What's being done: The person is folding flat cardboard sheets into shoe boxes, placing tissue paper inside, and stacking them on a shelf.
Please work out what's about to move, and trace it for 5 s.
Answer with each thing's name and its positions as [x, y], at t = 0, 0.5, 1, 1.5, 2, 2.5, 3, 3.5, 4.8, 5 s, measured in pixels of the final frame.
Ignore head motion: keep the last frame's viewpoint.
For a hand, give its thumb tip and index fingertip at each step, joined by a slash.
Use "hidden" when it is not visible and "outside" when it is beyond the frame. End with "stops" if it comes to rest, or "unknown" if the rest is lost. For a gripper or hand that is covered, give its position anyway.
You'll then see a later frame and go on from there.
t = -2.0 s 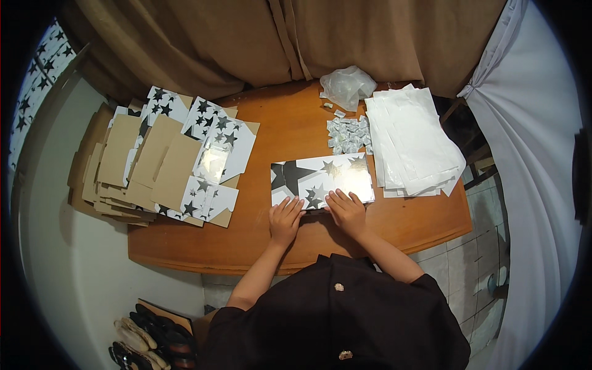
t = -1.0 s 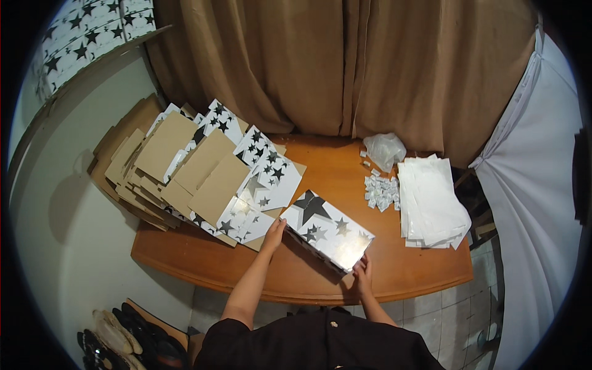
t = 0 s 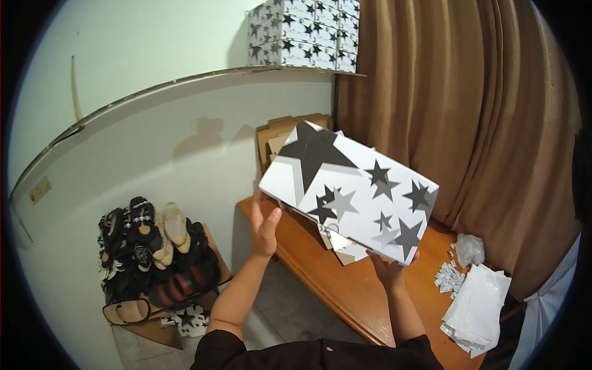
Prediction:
white shoe box with black stars: [349, 192] [333, 108] outside outside outside outside outside hidden hidden hidden
foldable star-patterned cardboard shoe box: [340, 240] [340, 240] [340, 240] [340, 240] [340, 240] [340, 240] [340, 240] [340, 240] [361, 240] [368, 241]
left hand: [277, 211]/[266, 185] [247, 147]/[223, 103] [262, 87]/[259, 65] [265, 84]/[264, 63] [266, 83]/[268, 66] [266, 80]/[270, 68] [268, 84]/[270, 68] [279, 168]/[283, 157] [337, 284]/[350, 282] [343, 279]/[357, 278]
right hand: [369, 255]/[403, 239] [370, 180]/[410, 187] [336, 21]/[366, 5] outside outside outside [293, 58]/[293, 45] [336, 175]/[339, 168] [343, 293]/[350, 291] [351, 295]/[360, 294]

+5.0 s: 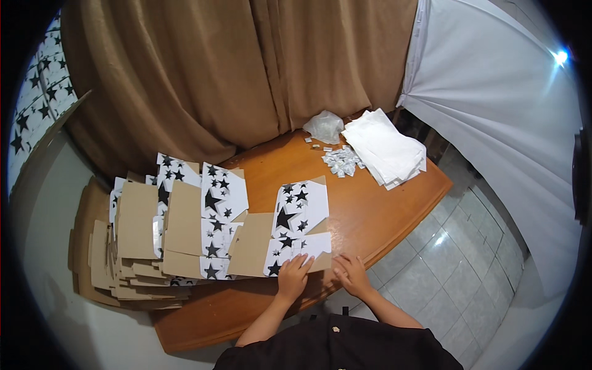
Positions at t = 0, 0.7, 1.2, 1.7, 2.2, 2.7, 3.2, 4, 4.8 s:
foldable star-patterned cardboard shoe box: [282, 233] [318, 210] [359, 199] [355, 204] [355, 205] [362, 213] [358, 228] [349, 221] [358, 203]
left hand: [305, 273]/[313, 259] [260, 236]/[256, 230] [311, 228]/[307, 215] [288, 207]/[306, 203] [307, 205]/[310, 201] [317, 202]/[320, 201] [311, 214]/[315, 209] [302, 209]/[307, 210] [301, 215]/[291, 203]
right hand: [336, 270]/[335, 261] [404, 202]/[398, 198] [417, 183]/[404, 177] [403, 188]/[393, 186] [404, 184]/[394, 181] [406, 183]/[399, 181] [392, 196]/[383, 198] [383, 186]/[375, 186] [391, 175]/[386, 174]

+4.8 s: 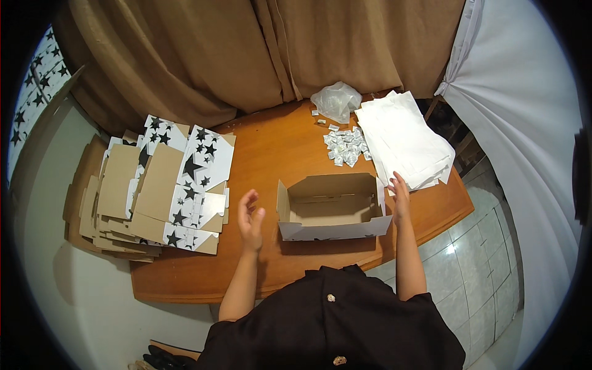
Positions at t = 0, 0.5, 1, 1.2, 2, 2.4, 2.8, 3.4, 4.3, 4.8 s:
foldable star-patterned cardboard shoe box: [333, 209] [337, 206] [331, 207] [330, 207] [332, 206] [332, 207] [333, 211] [333, 212] [326, 199] [325, 199]
left hand: [256, 208]/[251, 191] [320, 229]/[317, 206] [311, 225]/[300, 206] [300, 217]/[287, 196] [309, 231]/[304, 217] [296, 194]/[286, 176] [305, 209]/[295, 195] [277, 191]/[287, 200] [288, 239]/[284, 225] [324, 234]/[322, 209]
right hand: [396, 180]/[393, 175] [388, 198]/[390, 175] [367, 204]/[365, 196] [364, 210]/[362, 202] [365, 209]/[371, 194] [366, 207]/[381, 186] [365, 207]/[372, 193] [389, 188]/[378, 193] [376, 230]/[385, 211] [339, 220]/[339, 203]

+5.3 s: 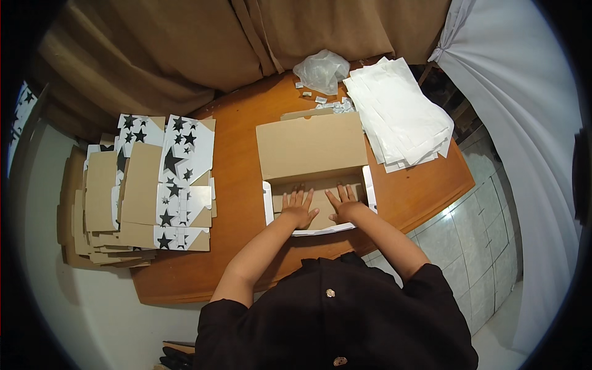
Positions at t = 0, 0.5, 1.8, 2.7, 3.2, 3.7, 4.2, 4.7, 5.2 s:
white tissue paper sheet: [400, 111] [400, 111] [406, 111] [347, 157] [290, 146] [316, 167] [320, 188] [319, 187] [322, 198]
left hand: [320, 213]/[311, 191] [316, 205]/[315, 190] [291, 193]/[290, 186] [284, 155]/[280, 152] [215, 143]/[218, 140] [274, 135]/[268, 133] [302, 155]/[289, 131] [331, 208]/[342, 192] [330, 213]/[341, 198]
right hand: [329, 219]/[327, 192] [329, 209]/[318, 192] [411, 145]/[412, 141] [410, 199]/[424, 174] [356, 192]/[353, 186] [361, 197]/[366, 198] [360, 204]/[366, 204] [363, 207]/[369, 204] [365, 212]/[370, 198]

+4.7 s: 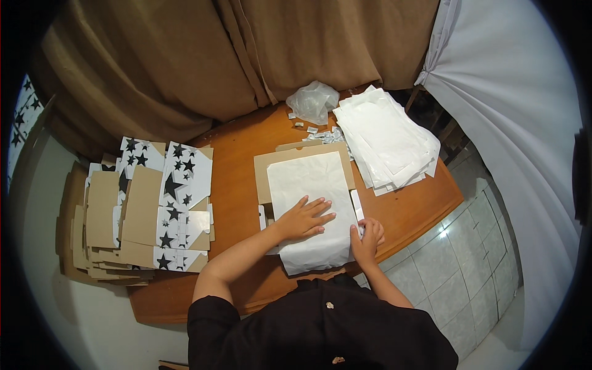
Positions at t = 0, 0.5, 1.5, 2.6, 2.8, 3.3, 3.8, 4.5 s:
white tissue paper sheet: [311, 212] [314, 224] [314, 222] [320, 220] [321, 220] [319, 221] [318, 221] [316, 227]
left hand: [323, 231]/[333, 216] [323, 236]/[333, 222] [302, 263]/[306, 244] [305, 247]/[308, 245] [304, 236]/[303, 235] [305, 219]/[301, 216] [300, 231]/[295, 232] [308, 253]/[306, 230]
right hand: [353, 229]/[359, 226] [355, 233]/[360, 220] [339, 249]/[342, 231] [284, 221]/[284, 221] [304, 213]/[303, 213] [332, 205]/[328, 188] [332, 197]/[331, 196] [329, 211]/[330, 209]

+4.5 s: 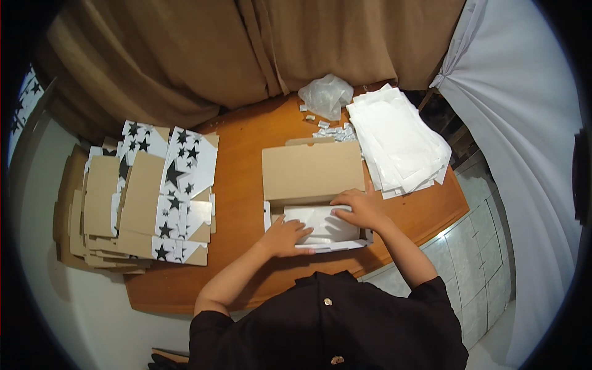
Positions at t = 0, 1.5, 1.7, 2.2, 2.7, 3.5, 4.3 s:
foldable star-patterned cardboard shoe box: [314, 198] [314, 198] [283, 203] [285, 205] [281, 206] [267, 210] [271, 225]
white tissue paper sheet: [320, 225] [297, 221] [291, 222] [291, 222] [291, 222] [291, 222] hidden
left hand: [312, 253]/[310, 229] [287, 261]/[280, 235] [272, 262]/[250, 237] [260, 259]/[251, 244] [261, 261]/[255, 258] [275, 246]/[273, 238] [277, 265]/[280, 260]
right hand: [336, 213]/[338, 210] [317, 215]/[321, 202] [330, 209]/[337, 191] [342, 224]/[343, 207] [331, 199]/[339, 180] [298, 174]/[326, 150] [297, 240]/[320, 217]

